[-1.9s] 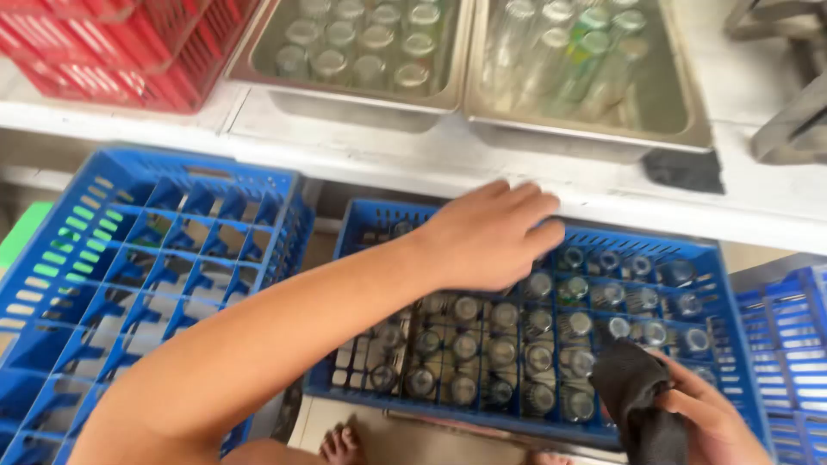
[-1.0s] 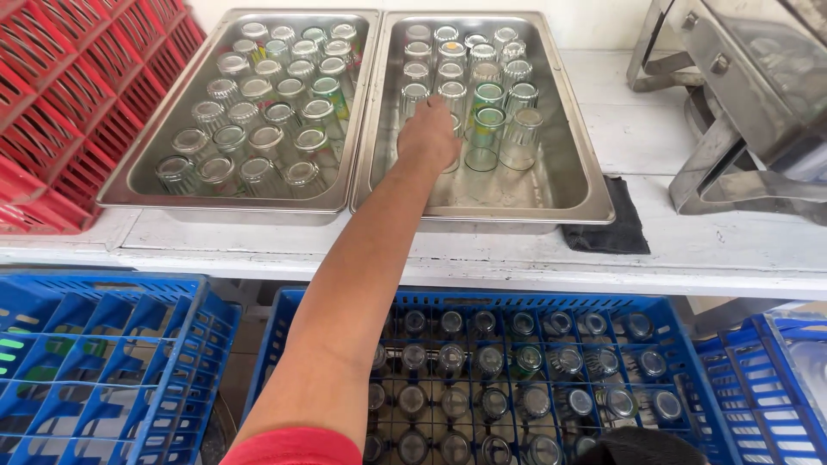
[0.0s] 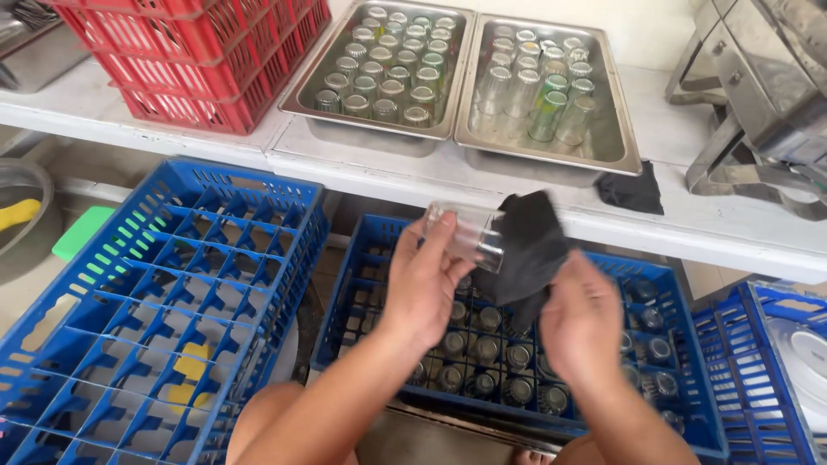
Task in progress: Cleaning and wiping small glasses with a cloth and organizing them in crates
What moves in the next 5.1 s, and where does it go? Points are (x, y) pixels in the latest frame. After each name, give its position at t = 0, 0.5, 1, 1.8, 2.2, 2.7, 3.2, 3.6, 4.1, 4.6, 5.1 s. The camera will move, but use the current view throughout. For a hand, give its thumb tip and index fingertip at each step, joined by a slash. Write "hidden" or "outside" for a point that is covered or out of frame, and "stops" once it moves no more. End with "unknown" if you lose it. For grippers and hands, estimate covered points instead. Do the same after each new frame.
black wiping cloth: (527, 252) (482, 305) (456, 290) (497, 297) (517, 280) (523, 276) (515, 286) (517, 284) (469, 295) (520, 280) (474, 238)
clear ribbed drinking glass: (465, 235) (461, 251) (431, 251) (472, 275) (477, 270) (476, 268) (473, 272) (478, 271) (460, 256) (401, 226) (465, 287)
left hand: (446, 221)/(449, 221) (466, 261)/(455, 233) (440, 233)/(432, 226) (483, 311)/(490, 311) (491, 318)/(485, 262) (483, 320)/(491, 280) (483, 325)/(496, 296) (466, 261)/(480, 273) (449, 253)/(460, 256) (373, 213)/(390, 198) (460, 260)/(476, 243)
right hand: (553, 267)/(533, 258) (504, 308)/(461, 265) (443, 310)/(435, 310) (482, 293)/(487, 320) (510, 266)/(505, 300) (516, 275)/(522, 307) (505, 279)/(512, 311) (508, 280)/(502, 310) (452, 330)/(446, 294) (568, 261)/(533, 234) (487, 256)/(483, 221)

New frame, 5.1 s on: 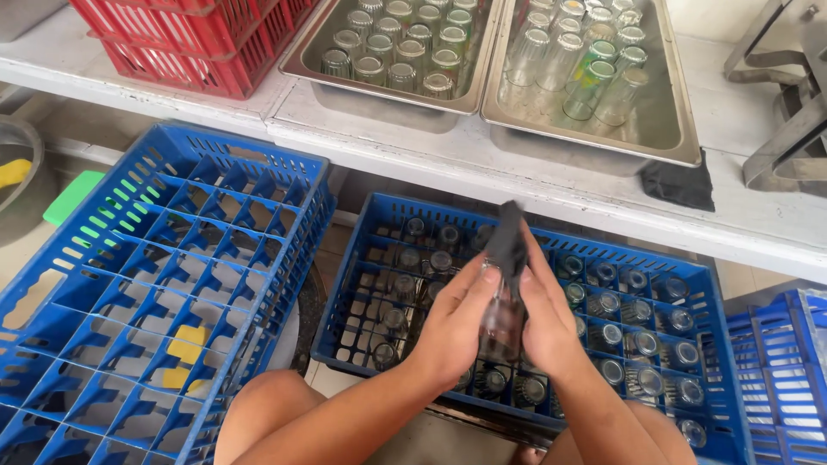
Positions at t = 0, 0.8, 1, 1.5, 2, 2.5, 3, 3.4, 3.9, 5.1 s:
black wiping cloth: (508, 245) (475, 252) (467, 284) (493, 277) (505, 279) (470, 278) (508, 296) (486, 290) (511, 276) (526, 271)
clear ribbed drinking glass: (501, 316) (455, 294) (465, 314) (484, 315) (498, 296) (481, 281) (465, 266) (480, 267) (476, 257) (500, 305)
left hand: (492, 273)/(510, 251) (446, 247)/(479, 258) (446, 261)/(458, 245) (476, 275)/(503, 258) (513, 313)/(494, 277) (459, 266)/(481, 260) (450, 249)/(460, 262) (468, 266)/(461, 234) (466, 252)/(467, 241) (521, 324)/(512, 264)
right hand: (524, 271)/(520, 223) (476, 310)/(457, 268) (478, 309)/(486, 241) (500, 295)/(516, 235) (528, 272)/(501, 281) (498, 289)/(497, 244) (538, 255)/(551, 248) (462, 325)/(450, 269) (475, 313)/(471, 281) (548, 251)/(526, 270)

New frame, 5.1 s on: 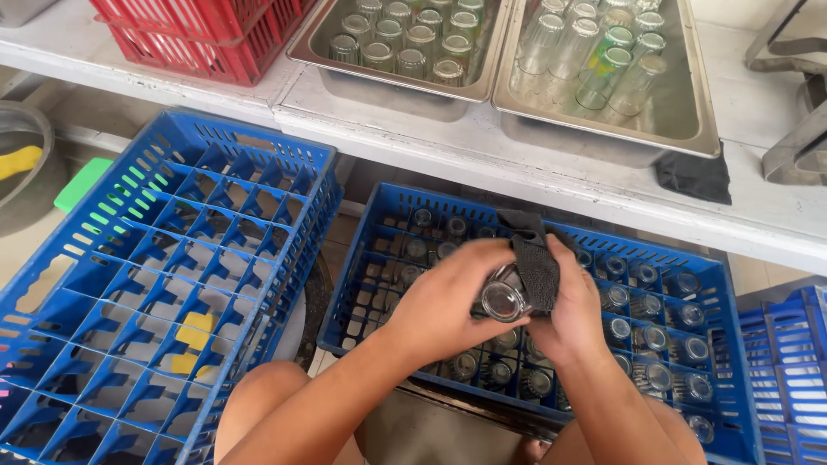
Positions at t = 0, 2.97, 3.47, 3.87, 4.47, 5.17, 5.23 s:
black wiping cloth: (532, 261) (744, 303) (751, 287) (769, 261) (614, 289) (510, 310) (505, 312)
clear ribbed drinking glass: (505, 294) (390, 214) stops
green-tinted drinking glass: (602, 79) (602, 79) (614, 54) (609, 67) (539, 218) (494, 268) (491, 270)
left hand: (527, 314)/(519, 253) (600, 125)/(606, 125) (623, 73)/(634, 47) (625, 68)/(613, 38) (508, 185)/(516, 197) (477, 246)/(475, 222) (477, 248)/(476, 217)
right hand: (555, 240)/(533, 260) (698, 321)/(703, 305) (756, 270)/(745, 256) (820, 269)/(783, 242) (656, 281)/(635, 267) (491, 329)/(472, 273) (482, 332)/(470, 262)

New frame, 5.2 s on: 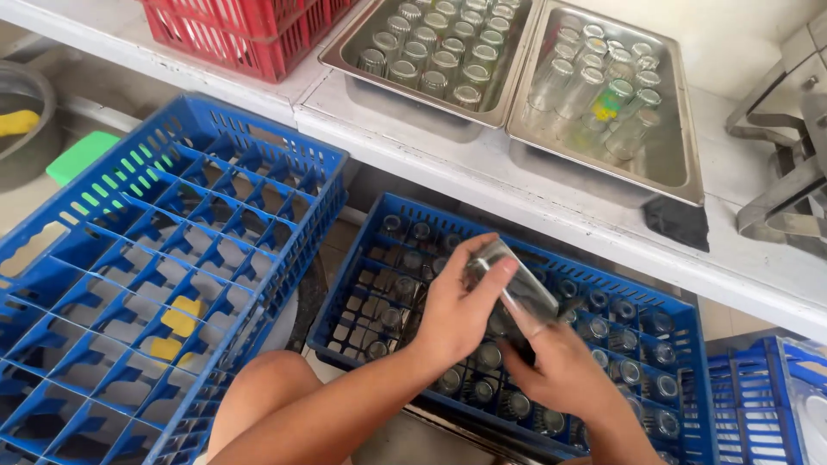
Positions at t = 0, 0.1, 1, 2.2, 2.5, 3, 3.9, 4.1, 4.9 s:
black wiping cloth: (523, 329) (519, 331) (482, 323) (510, 305) (556, 285) (544, 298) (561, 277) (561, 277) (513, 294)
green-tinted drinking glass: (514, 287) (512, 288) (480, 272) (477, 258) (507, 256) (506, 273) (522, 270) (521, 276) (485, 248)
left hand: (505, 263)/(500, 241) (507, 265)/(502, 237) (492, 245)/(474, 223) (485, 229)/(492, 244) (510, 269)/(502, 245) (515, 278)/(503, 248) (517, 296)/(517, 242) (518, 307)/(512, 257) (466, 237)/(476, 231)
right hand: (502, 346)/(489, 290) (495, 348)/(489, 279) (464, 350)/(466, 277) (479, 323)/(475, 283) (539, 300)/(538, 293) (525, 308)/(517, 309) (552, 279)/(549, 313) (554, 275)/(538, 296) (526, 295)/(504, 284)

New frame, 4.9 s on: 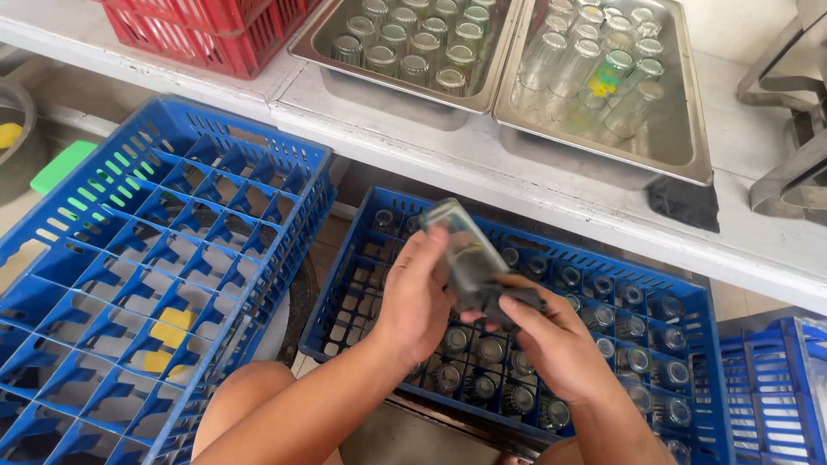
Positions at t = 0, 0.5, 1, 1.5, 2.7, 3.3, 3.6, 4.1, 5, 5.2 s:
black wiping cloth: (498, 294) (486, 297) (464, 288) (494, 259) (475, 279) (475, 281) (483, 264) (491, 261) (482, 254) (506, 256)
green-tinted drinking glass: (463, 248) (477, 271) (465, 259) (465, 271) (456, 269) (457, 260) (463, 254) (456, 261) (451, 253) (462, 258)
left hand: (441, 238)/(453, 230) (469, 253)/(488, 269) (449, 245)/(464, 244) (455, 240)/(477, 248) (452, 229)/(458, 258) (448, 229)/(449, 247) (458, 242)/(465, 246) (447, 234)/(459, 246) (439, 226)/(453, 241) (454, 238)/(467, 232)
right hand: (511, 296)/(488, 284) (489, 322)/(498, 244) (460, 325)/(456, 265) (486, 299)/(482, 242) (474, 319)/(471, 270) (471, 322)/(463, 279) (479, 307)/(476, 262) (481, 310)/(478, 269) (488, 301)/(467, 278) (511, 285)/(489, 267)

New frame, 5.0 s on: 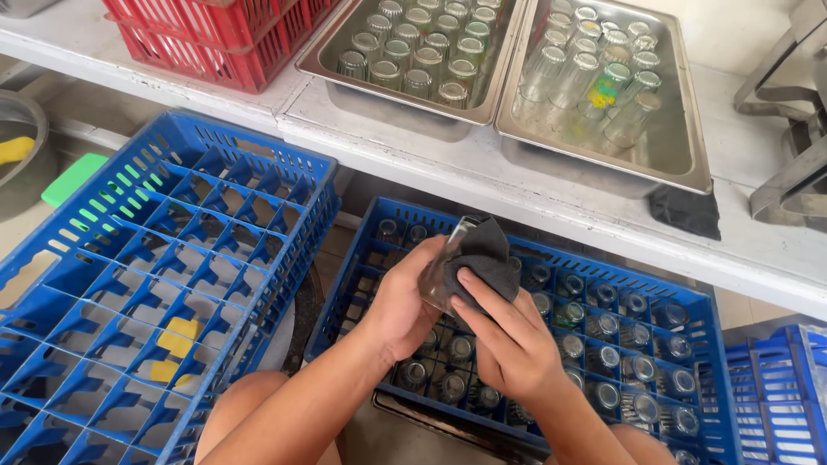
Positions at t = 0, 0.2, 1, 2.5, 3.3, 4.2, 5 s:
black wiping cloth: (483, 264) (507, 266) (492, 282) (521, 279) (514, 268) (508, 283) (520, 301)
green-tinted drinking glass: (452, 264) (464, 268) (463, 271) (473, 285) (478, 261) (485, 291) (504, 335)
left hand: (441, 237)/(455, 251) (455, 248)/(469, 242) (457, 250)/(475, 254) (483, 275)/(488, 264) (498, 296)/(479, 225) (506, 311)/(487, 235) (518, 351)/(510, 271)
right hand: (489, 310)/(469, 287) (511, 295)/(489, 276) (493, 301)/(496, 271) (519, 292)/(518, 268) (534, 285)/(527, 253) (518, 299)/(516, 255) (537, 287)/(501, 286)

